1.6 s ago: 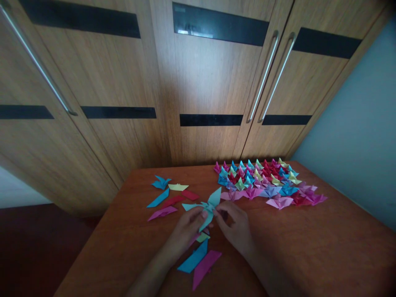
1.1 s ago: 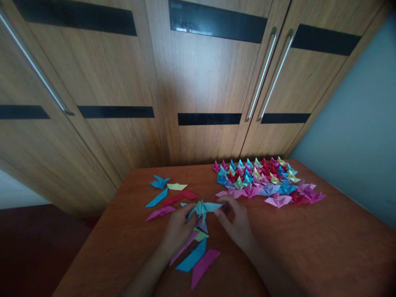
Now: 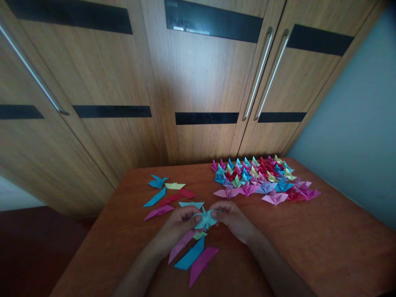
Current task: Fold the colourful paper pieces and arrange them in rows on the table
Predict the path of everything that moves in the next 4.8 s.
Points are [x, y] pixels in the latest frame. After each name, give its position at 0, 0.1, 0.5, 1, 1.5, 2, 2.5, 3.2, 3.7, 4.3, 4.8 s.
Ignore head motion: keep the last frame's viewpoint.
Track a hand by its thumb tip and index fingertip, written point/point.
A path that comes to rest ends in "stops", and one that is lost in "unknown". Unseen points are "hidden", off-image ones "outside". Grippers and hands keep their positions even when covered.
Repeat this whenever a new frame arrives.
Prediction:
mint green paper crane: [206, 219] [206, 220] [207, 214] [208, 212] [206, 218] [206, 220] [206, 216] [203, 206] [204, 209] [203, 207] [206, 204]
left hand: [204, 217]/[204, 221] [203, 217]/[204, 221] [201, 215]/[202, 218] [200, 213]/[200, 218] [200, 211]/[200, 218] [202, 213]/[201, 215] [200, 210]/[198, 214] [199, 211]/[198, 209] [200, 216]/[197, 209] [196, 213]/[194, 208] [194, 208]/[194, 210]
right hand: [213, 215]/[210, 216] [214, 215]/[211, 215] [218, 209]/[216, 208] [219, 205]/[220, 208] [211, 210]/[210, 211] [211, 212]/[212, 215] [213, 211]/[219, 213] [211, 214]/[215, 210] [214, 214]/[216, 209] [221, 200]/[220, 202] [226, 193]/[224, 196]

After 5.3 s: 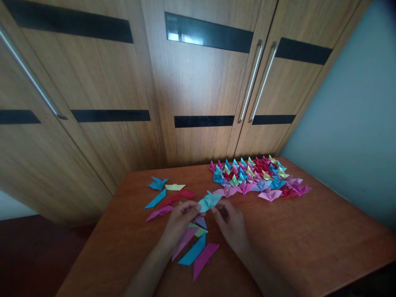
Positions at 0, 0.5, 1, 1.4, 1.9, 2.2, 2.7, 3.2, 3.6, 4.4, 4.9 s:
mint green paper crane: [209, 201] [240, 200] [250, 202] [249, 200] stops
blue paper crane: [159, 183] [159, 183] [159, 183] [159, 183] [159, 183] [159, 183] [159, 183] [159, 183] [159, 183] [193, 198] [198, 208]
left hand: [202, 207]/[203, 210] [207, 213]/[209, 218] [208, 212]/[209, 218] [208, 212]/[209, 217] [208, 213]/[209, 217] [209, 213]/[210, 218] [207, 213]/[210, 218] [162, 194]/[161, 187] [169, 189]/[164, 180] [186, 199]/[184, 201] [194, 207]/[194, 199]
right hand: [213, 211]/[214, 210] [245, 209]/[245, 210] [255, 209]/[256, 209] [255, 206]/[255, 206] [254, 203]/[254, 204] [253, 204]/[254, 204] [246, 210]/[247, 213] [201, 222]/[198, 222] [199, 219]/[197, 222] [208, 198]/[204, 201] [206, 203]/[205, 203]

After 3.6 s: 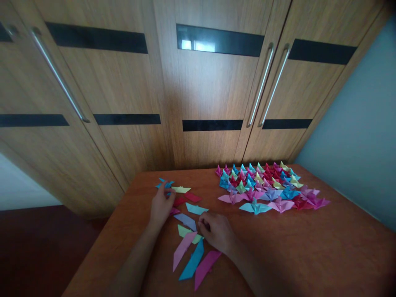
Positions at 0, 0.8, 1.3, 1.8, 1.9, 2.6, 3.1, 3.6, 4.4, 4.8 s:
blue paper crane: [165, 185] [197, 202] [202, 213] [202, 211] [202, 212] [203, 212] [201, 208] [198, 202] [206, 205] [218, 205]
left hand: [174, 191]/[171, 182] [190, 203]/[188, 204] [197, 212]/[198, 203] [199, 213]/[199, 217] [199, 213]/[199, 217] [199, 212]/[200, 217] [196, 208]/[194, 218] [192, 202]/[190, 214] [202, 211]/[202, 220] [200, 210]/[198, 220]
right hand: [203, 224]/[200, 226] [212, 204]/[208, 205] [209, 208]/[209, 208] [208, 214]/[206, 211] [209, 217]/[204, 218] [212, 208]/[210, 217] [217, 201]/[223, 214] [219, 204]/[221, 215] [211, 213]/[209, 217] [224, 213]/[226, 220]

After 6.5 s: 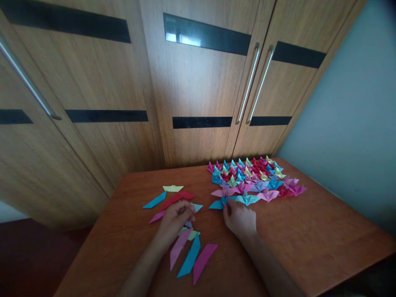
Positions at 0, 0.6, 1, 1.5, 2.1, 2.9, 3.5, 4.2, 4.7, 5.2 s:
magenta paper boat: [204, 260] [204, 260] [204, 260] [204, 265] [195, 236] [176, 218] [171, 219] [204, 233] [204, 239] [206, 238]
blue paper boat: [190, 257] [190, 257] [190, 257] [194, 256] [186, 232] [179, 238] stops
light pink paper boat: [179, 246] [179, 246] [179, 246] [181, 242] [172, 224] [171, 232] stops
yellow-green paper boat: [192, 234] [192, 234] [192, 234] [184, 232] [185, 222] stops
lavender paper boat: [188, 224] [188, 224] [188, 224] [188, 224] [183, 215] [188, 214] [183, 214] stops
mint green paper boat: [197, 207] [197, 207] [197, 207] [197, 207] [197, 207] [190, 206] [186, 212] [189, 214] stops
left hand: [194, 207]/[194, 215] [195, 208]/[195, 214] [192, 205]/[193, 210] [195, 287]/[204, 256] [185, 249]/[190, 236] [174, 227]/[173, 212] [166, 228]/[166, 217] [203, 240]/[206, 234] [204, 246]/[203, 255] [204, 243]/[205, 255]
right hand: [227, 205]/[230, 209] [229, 205]/[232, 208] [229, 209]/[232, 213] [217, 257]/[209, 249] [205, 235]/[201, 231] [194, 229]/[190, 210] [193, 234]/[186, 219] [204, 237]/[203, 238] [204, 239]/[205, 243] [209, 232]/[202, 243]

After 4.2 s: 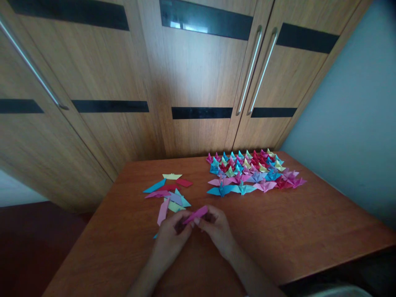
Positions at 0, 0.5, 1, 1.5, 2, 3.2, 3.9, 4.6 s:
magenta paper boat: [196, 215] [195, 219] [197, 218] [220, 212] [285, 203] [225, 201] stops
blue paper boat: [156, 236] [156, 236] [156, 236] [156, 236] [156, 236] [156, 236] [156, 236] [172, 218]
left hand: [194, 222]/[198, 217] [196, 227]/[194, 234] [195, 224]/[196, 235] [194, 226]/[197, 231] [193, 225]/[196, 229] [194, 227]/[197, 231] [193, 227]/[197, 231] [191, 225]/[195, 227]
right hand: [195, 219]/[195, 219] [196, 221]/[197, 225] [200, 214]/[194, 224] [227, 206]/[224, 207] [291, 199]/[292, 201] [222, 219]/[223, 205] stops

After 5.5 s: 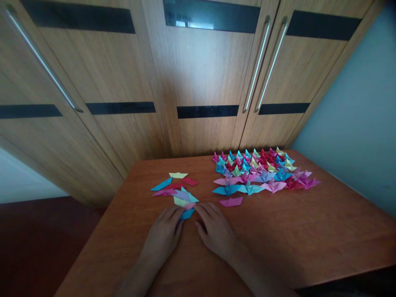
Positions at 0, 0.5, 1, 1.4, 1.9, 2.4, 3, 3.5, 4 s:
blue paper boat: [187, 214] [180, 206] [204, 209] [214, 208] [260, 201] [255, 200] stops
light pink paper boat: [189, 205] [179, 211] [182, 206] [182, 206] [182, 206] [182, 206] [182, 206] [181, 207] [184, 203]
left hand: [180, 220]/[188, 210] [180, 210]/[184, 204] [206, 212]/[206, 218] [207, 211]/[210, 210] [240, 238]/[249, 229] [232, 238]/[243, 234] [232, 240]/[244, 237] [181, 212]/[179, 201] [180, 209]/[184, 202]
right hand: [200, 222]/[193, 208] [202, 219]/[196, 204] [207, 208]/[207, 213] [222, 205]/[220, 209] [270, 199]/[269, 198] [258, 210]/[257, 199] [250, 213]/[251, 200] [220, 216]/[211, 209] [211, 219]/[202, 215]

